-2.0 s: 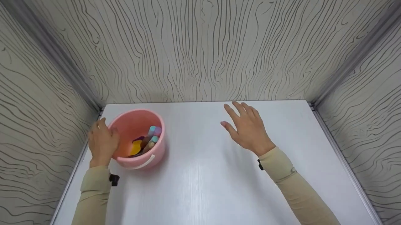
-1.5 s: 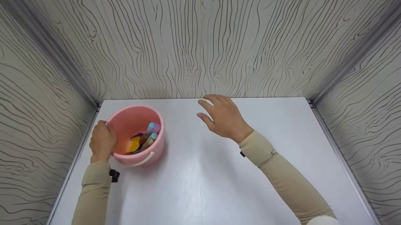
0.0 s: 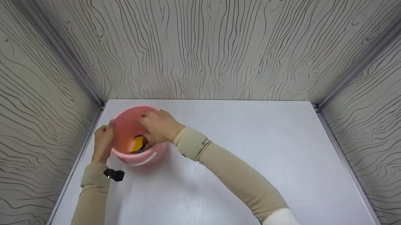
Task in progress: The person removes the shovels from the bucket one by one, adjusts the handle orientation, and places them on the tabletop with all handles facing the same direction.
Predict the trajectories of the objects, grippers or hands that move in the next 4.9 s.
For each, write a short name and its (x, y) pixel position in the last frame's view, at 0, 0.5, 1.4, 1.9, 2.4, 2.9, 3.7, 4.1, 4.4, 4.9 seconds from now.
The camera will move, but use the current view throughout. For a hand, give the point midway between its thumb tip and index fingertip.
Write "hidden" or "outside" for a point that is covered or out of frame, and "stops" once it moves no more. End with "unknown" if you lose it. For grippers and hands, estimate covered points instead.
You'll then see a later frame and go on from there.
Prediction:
yellow shovel with wooden handle: (138, 143) (138, 143) (134, 149) (133, 149) (135, 150) (133, 143) (130, 130) (132, 124) (137, 119) (153, 108)
right hand: (146, 135) (139, 139) (143, 148) (144, 149) (144, 147) (149, 148) (150, 139) (152, 134) (155, 131) (170, 119)

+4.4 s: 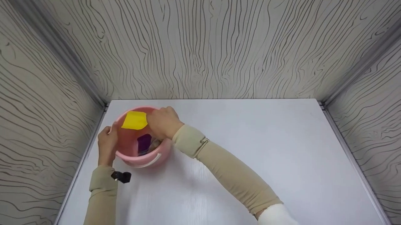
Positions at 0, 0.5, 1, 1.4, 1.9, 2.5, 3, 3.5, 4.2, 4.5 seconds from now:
yellow shovel with wooden handle: (139, 121) (154, 110) (178, 110) (186, 123) (190, 129) (190, 140) (189, 142) stops
right hand: (158, 132) (173, 120) (191, 125) (194, 136) (196, 144) (193, 154) (192, 158) (192, 159) (192, 163) (192, 163)

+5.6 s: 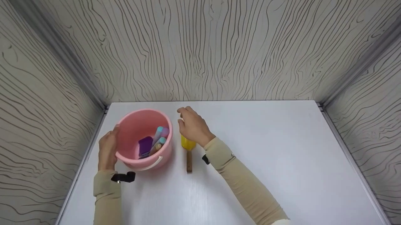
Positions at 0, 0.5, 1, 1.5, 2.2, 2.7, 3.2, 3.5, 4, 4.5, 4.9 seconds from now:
light blue shovel: (158, 134) (158, 134) hidden hidden hidden hidden hidden hidden hidden (142, 145) (142, 134)
right hand: (183, 121) (164, 124) (156, 133) (158, 144) (152, 145) (153, 145) (152, 145) (153, 146) (153, 143) (150, 136) (160, 140)

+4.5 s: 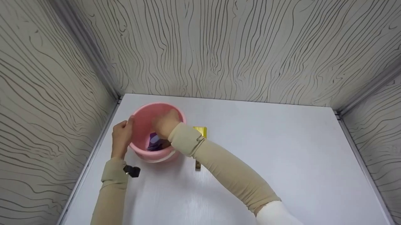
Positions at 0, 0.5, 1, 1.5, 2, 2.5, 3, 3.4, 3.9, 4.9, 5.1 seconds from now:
light blue shovel: (155, 138) (156, 127) (170, 114) (190, 112) (204, 114) (217, 122) (222, 130) (223, 132) (222, 137) (224, 143) (223, 143)
right hand: (163, 130) (172, 134) (181, 127) (200, 127) (212, 129) (220, 137) (225, 145) (226, 146) (226, 150) (224, 155) (223, 155)

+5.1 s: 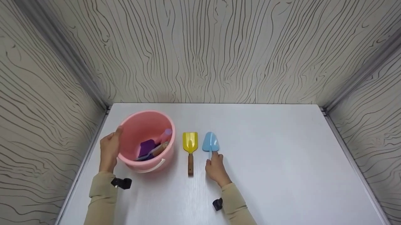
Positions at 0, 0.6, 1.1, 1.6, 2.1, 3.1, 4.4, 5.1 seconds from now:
right hand: (215, 159) (214, 164) (213, 164) (213, 153) (200, 130) (162, 132) (163, 147) (162, 142)

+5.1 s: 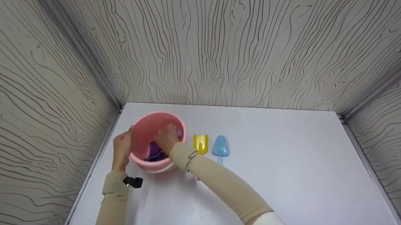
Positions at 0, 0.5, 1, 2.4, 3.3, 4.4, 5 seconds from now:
purple shovel with pink handle: (155, 148) (153, 145) (153, 144) (157, 131) (174, 119) (208, 120) (216, 127)
right hand: (173, 144) (169, 140) (171, 139) (177, 135) (196, 130) (224, 137) (229, 145)

